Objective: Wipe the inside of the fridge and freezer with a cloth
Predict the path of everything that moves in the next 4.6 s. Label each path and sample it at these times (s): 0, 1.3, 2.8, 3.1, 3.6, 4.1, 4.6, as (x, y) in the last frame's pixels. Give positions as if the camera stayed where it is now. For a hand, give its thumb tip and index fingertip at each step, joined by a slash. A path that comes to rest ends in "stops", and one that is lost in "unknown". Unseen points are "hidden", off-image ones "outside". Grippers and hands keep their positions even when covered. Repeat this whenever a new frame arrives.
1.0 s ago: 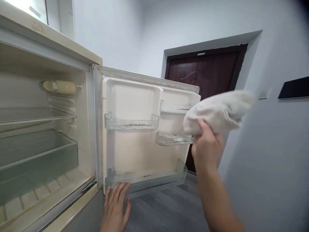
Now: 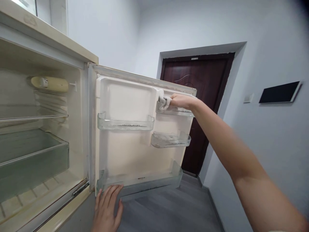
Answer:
white cloth: (165, 102) hidden (176, 105) (170, 102) (190, 98) (197, 103) (205, 109)

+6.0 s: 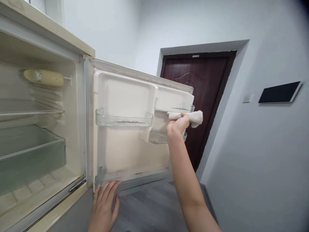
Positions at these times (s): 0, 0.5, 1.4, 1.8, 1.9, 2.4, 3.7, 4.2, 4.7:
white cloth: (188, 117) (177, 120) (158, 125) (168, 123) (173, 123) (161, 126) (211, 133) (181, 138) (156, 139)

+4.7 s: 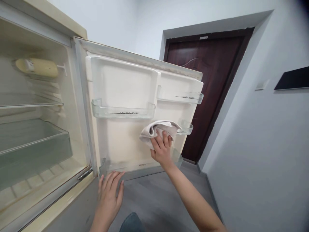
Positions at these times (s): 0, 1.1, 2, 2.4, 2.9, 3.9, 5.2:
white cloth: (158, 131) (161, 141) (156, 137) (126, 161) (141, 147) (118, 137) (113, 153)
left hand: (122, 183)/(124, 173) (120, 186)/(122, 176) (122, 185)/(124, 174) (120, 188)/(122, 177) (117, 189)/(123, 176) stops
right hand: (151, 147)/(148, 138) (150, 143)/(154, 137) (152, 141)/(152, 137) (134, 168)/(130, 162) (141, 159)/(139, 150) (117, 150)/(116, 149) (119, 162)/(110, 159)

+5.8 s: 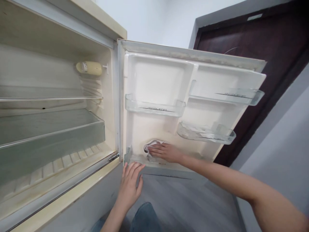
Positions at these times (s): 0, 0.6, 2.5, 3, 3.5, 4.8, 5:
white cloth: (153, 149) (180, 138) (139, 121) (140, 149) (133, 156) (142, 166) (141, 167)
right hand: (159, 154)/(150, 154) (189, 143)/(178, 140) (142, 127)/(140, 119) (143, 151)/(135, 147) (140, 162)/(136, 161) (129, 162)/(129, 164) (133, 165)/(135, 167)

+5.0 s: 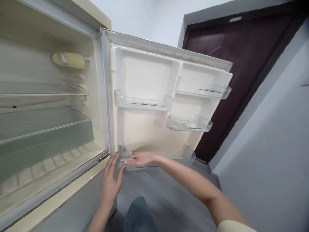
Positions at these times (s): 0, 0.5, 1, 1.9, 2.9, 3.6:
white cloth: (133, 164) (179, 162) (187, 154) (121, 152) (137, 161) (214, 154)
left hand: (124, 166)/(119, 155) (124, 167)/(118, 156) (124, 167)/(119, 156) (113, 169)/(110, 158) (125, 166)/(128, 157) (125, 163)/(128, 160)
right hand: (124, 162)/(126, 165) (172, 169)/(169, 164) (195, 156)/(189, 152) (123, 159)/(121, 153) (142, 164)/(139, 155) (213, 158)/(215, 152)

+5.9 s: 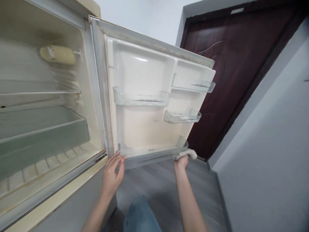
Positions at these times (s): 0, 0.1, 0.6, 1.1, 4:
white cloth: (186, 154) (182, 157) (154, 164) (135, 170) (97, 88)
left hand: (123, 162)/(127, 158) (123, 162)/(127, 158) (123, 162)/(127, 159) (123, 162)/(127, 159) (108, 102)/(111, 96)
right hand: (187, 152)/(181, 148) (183, 153)/(178, 151) (159, 162)/(155, 162) (139, 167)/(135, 163) (153, 160)/(152, 153)

